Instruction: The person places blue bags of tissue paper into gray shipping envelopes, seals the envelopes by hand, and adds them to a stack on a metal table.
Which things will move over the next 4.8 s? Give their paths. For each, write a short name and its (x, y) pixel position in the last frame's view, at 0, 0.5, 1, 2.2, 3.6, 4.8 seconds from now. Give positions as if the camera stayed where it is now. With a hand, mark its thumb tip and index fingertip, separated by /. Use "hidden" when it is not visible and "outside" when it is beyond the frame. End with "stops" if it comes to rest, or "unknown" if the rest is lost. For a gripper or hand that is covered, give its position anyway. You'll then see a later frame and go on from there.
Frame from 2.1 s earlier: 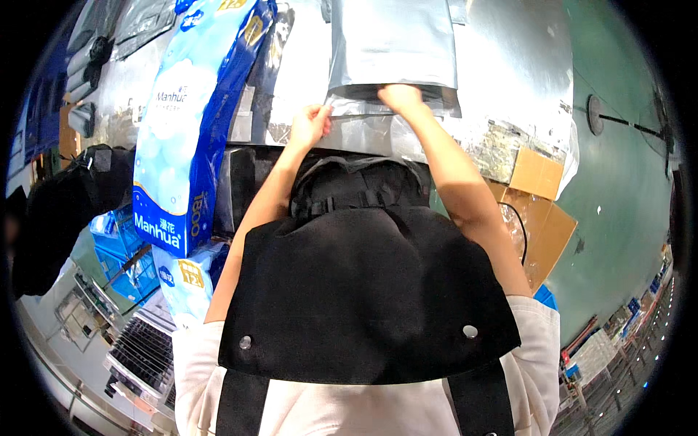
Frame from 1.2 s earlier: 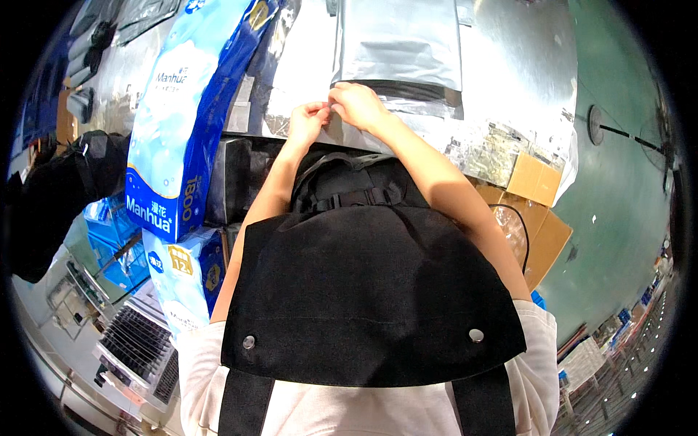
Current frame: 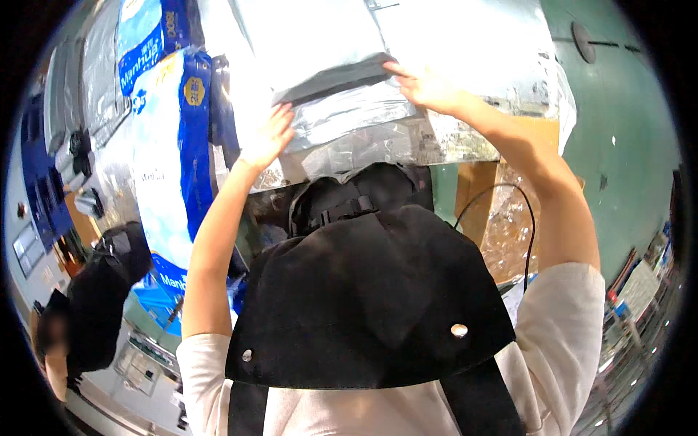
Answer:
gray shipping envelope: (322, 49) (335, 40) outside outside stops
blue tissue paper bag: (172, 169) (172, 169) (172, 169) (172, 169) (296, 53) (322, 48)
left hand: (284, 138)/(293, 118) (278, 74)/(278, 67) (255, 17)/(277, 23) (143, 146)/(140, 142) (295, 113)/(279, 98) (327, 127)/(282, 96)
right hand: (413, 92)/(406, 87) (377, 23)/(383, 26) outside (442, 97)/(439, 82) (357, 102)/(376, 81) unknown

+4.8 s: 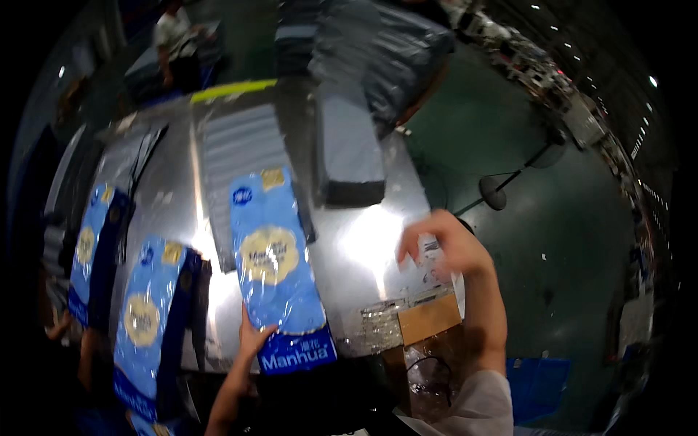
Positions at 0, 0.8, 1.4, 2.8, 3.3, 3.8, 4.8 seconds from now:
blue tissue paper bag: (275, 270) (292, 271) (297, 275) hidden hidden hidden hidden
gray shipping envelope: (242, 158) (242, 158) (246, 195) (277, 249) (274, 235) (277, 247) (279, 238)
left hand: (277, 327)/(247, 300) (210, 267)/(211, 269) (253, 238)/(252, 232) (270, 333)/(268, 325) (253, 301)/(252, 310) (255, 309)/(253, 314) (238, 285)/(243, 270)
right hand: (426, 269)/(421, 279) (257, 187)/(275, 174) (277, 199)/(288, 199) (337, 319)/(336, 314) (335, 278)/(345, 280) (286, 300)/(285, 294) (339, 269)/(327, 260)

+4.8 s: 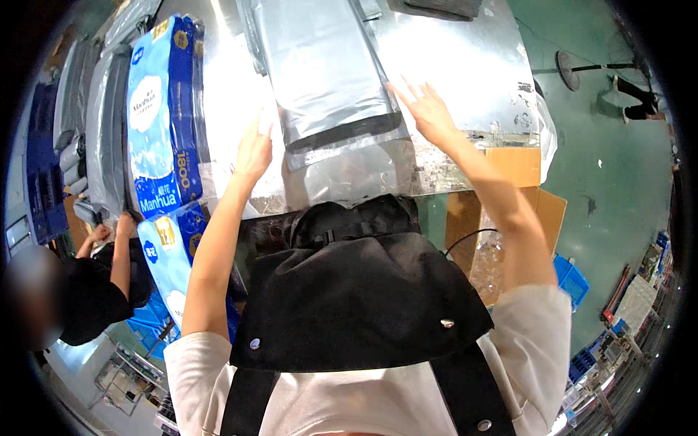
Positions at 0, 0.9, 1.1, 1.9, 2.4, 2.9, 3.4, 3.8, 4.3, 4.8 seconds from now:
gray shipping envelope: (325, 68) (310, 46) (314, 15) outside outside stops
blue tissue paper bag: (161, 114) (161, 114) (161, 114) (161, 114) (182, 92) (220, 48) (212, 51) (367, 124) (359, 150) (357, 166)
gray shipping envelope: hidden hidden hidden outside outside outside outside outside (271, 9) outside
left hand: (270, 141)/(274, 120) (271, 73)/(277, 71) (262, 39)/(279, 42) outside (146, 154)/(142, 166) (237, 107)/(233, 115) (237, 132)/(248, 117) (339, 270)/(315, 220) (277, 73)/(277, 67) (275, 12)/(270, 14)
right hand: (414, 114)/(398, 99) (362, 46)/(370, 46) (364, 15)/(372, 12) (516, 2)/(507, 0) (391, 134)/(387, 138) (294, 46)/(293, 56) (281, 67)/(282, 38) (412, 177)/(423, 156) (317, 8)/outside (319, 11)/(333, 10)

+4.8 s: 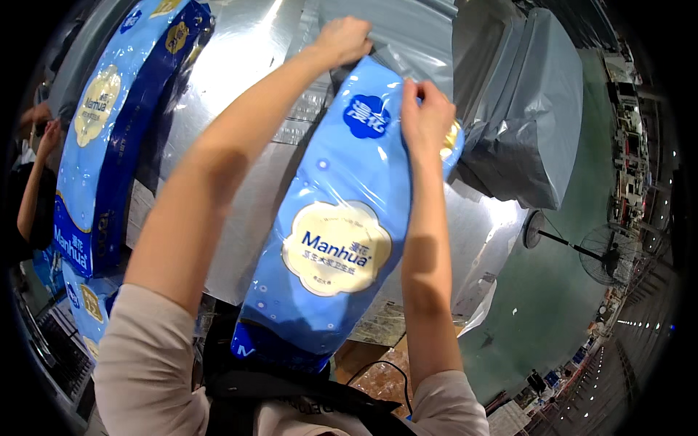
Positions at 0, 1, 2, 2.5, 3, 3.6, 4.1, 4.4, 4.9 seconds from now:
blue tissue paper bag: (338, 234) (295, 319) hidden hidden hidden hidden hidden hidden hidden
gray shipping envelope: (398, 38) (336, 158) (332, 180) (319, 202) (306, 236) (286, 295) (266, 280) (277, 282) (418, 397)
left hand: (368, 45)/(362, 42) (239, 287)/(242, 276) (234, 266)/(230, 270) (243, 276)/(230, 264) (223, 280)/(222, 283) (210, 329)/(232, 335) (201, 299)/(205, 291) (209, 288)/(220, 268) outside/(346, 421)
right hand: (409, 83)/(417, 91) (342, 307)/(343, 294) (301, 251)/(311, 244) (276, 280)/(280, 274) (361, 368)/(362, 364) (339, 366)/(319, 357) (333, 325)/(333, 317) (336, 320)/(333, 299) outside/(486, 425)

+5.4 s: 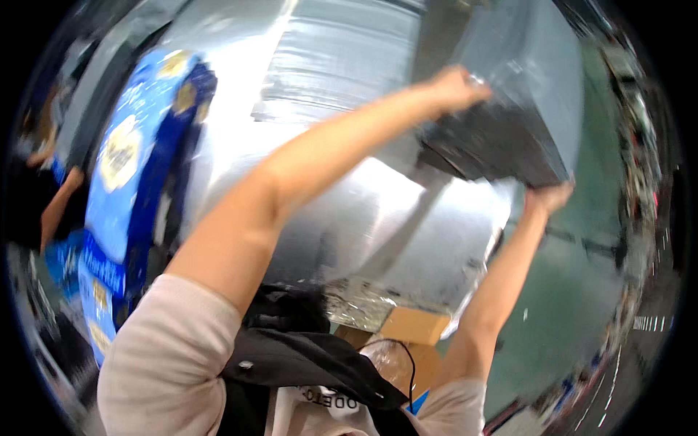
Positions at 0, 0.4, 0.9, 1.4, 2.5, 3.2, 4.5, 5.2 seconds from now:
gray shipping envelope: (518, 93) (548, 187) stops
blue tissue paper bag: (133, 163) (134, 156) (192, 162) (169, 230) (289, 309) (281, 332) hidden hidden
gray shipping envelope: (338, 65) (338, 65) (338, 65) (338, 65) (301, 114) (311, 112) (284, 258) (282, 272)
left hand: (483, 91)/(466, 82) (119, 153)/(115, 150) (178, 178)/(185, 191) (168, 228)/(185, 193) (271, 175)/(274, 168) (270, 186)/(267, 186) (262, 367)/(260, 363) (226, 351)/(224, 350)
right hand: (572, 178)/(558, 160) (412, 257)/(402, 256) (270, 204)/(267, 200) (250, 281)/(275, 232) (340, 172)/(354, 167) (351, 184)/(360, 166) (304, 352)/(311, 349) (277, 343)/(285, 338)

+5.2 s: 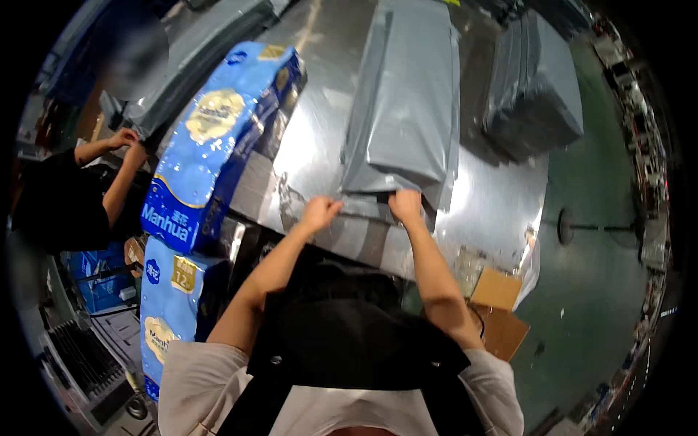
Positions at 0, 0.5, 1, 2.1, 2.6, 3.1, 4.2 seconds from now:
gray shipping envelope: (406, 114) (398, 148) (395, 146) (386, 136) (457, 87) (598, 90) (576, 70)
blue tissue paper bag: (172, 316) (172, 316) (172, 316) hidden hidden hidden (202, 276)
left hand: (341, 204)/(333, 214) (339, 194)/(330, 195) (309, 195)/(311, 206) (346, 122)/(353, 129) (418, 66)/(418, 77) (582, 32)/(584, 47) (175, 380)/(180, 389)
right hand: (392, 195)/(396, 195) (375, 222)/(376, 217) (465, 344)/(466, 334) (427, 158)/(427, 154) (507, 119)/(493, 99) (629, 127)/(619, 109) (381, 187)/(380, 181)

